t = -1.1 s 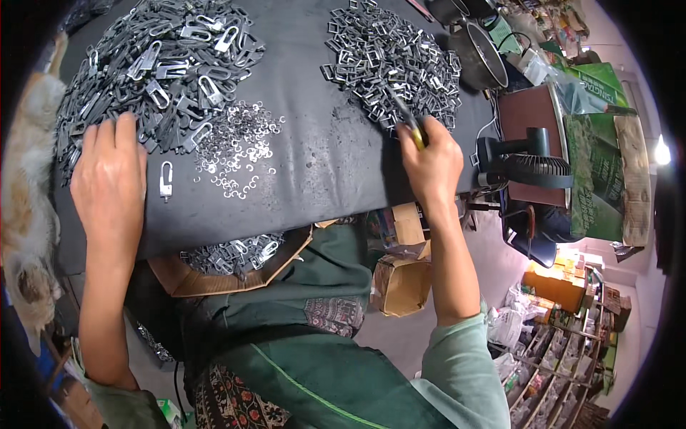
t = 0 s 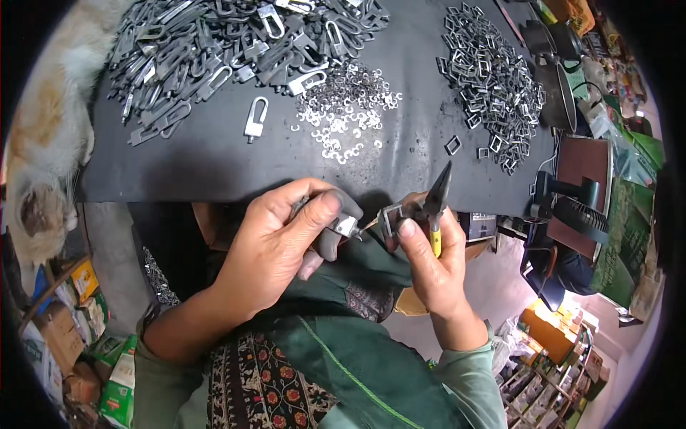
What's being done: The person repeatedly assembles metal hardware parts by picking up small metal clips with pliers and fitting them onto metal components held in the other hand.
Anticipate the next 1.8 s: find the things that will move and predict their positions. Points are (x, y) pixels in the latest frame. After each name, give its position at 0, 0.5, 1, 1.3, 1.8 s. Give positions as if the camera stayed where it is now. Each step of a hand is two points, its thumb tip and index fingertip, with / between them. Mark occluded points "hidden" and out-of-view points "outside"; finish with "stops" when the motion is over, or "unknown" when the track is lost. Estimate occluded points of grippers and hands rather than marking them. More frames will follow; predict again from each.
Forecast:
yellow-handled needle-nose pliers: (435, 209) (420, 221) (412, 207) (403, 200) (406, 157)
gray metal loop components: (334, 223) (351, 250) (360, 234) (326, 254) (330, 266)
rectangular metal buckle ring: (390, 222) (379, 233) (382, 227) (353, 237) (347, 262)
left hand: (331, 203)/(346, 206) (358, 249)/(369, 246) (350, 239)/(351, 222) (333, 253)/(349, 241) (335, 275)/(341, 261)
right hand: (397, 221)/(396, 217) (378, 236)/(384, 226) (377, 234)/(381, 231) (386, 227)/(407, 191) (412, 178)/(426, 157)

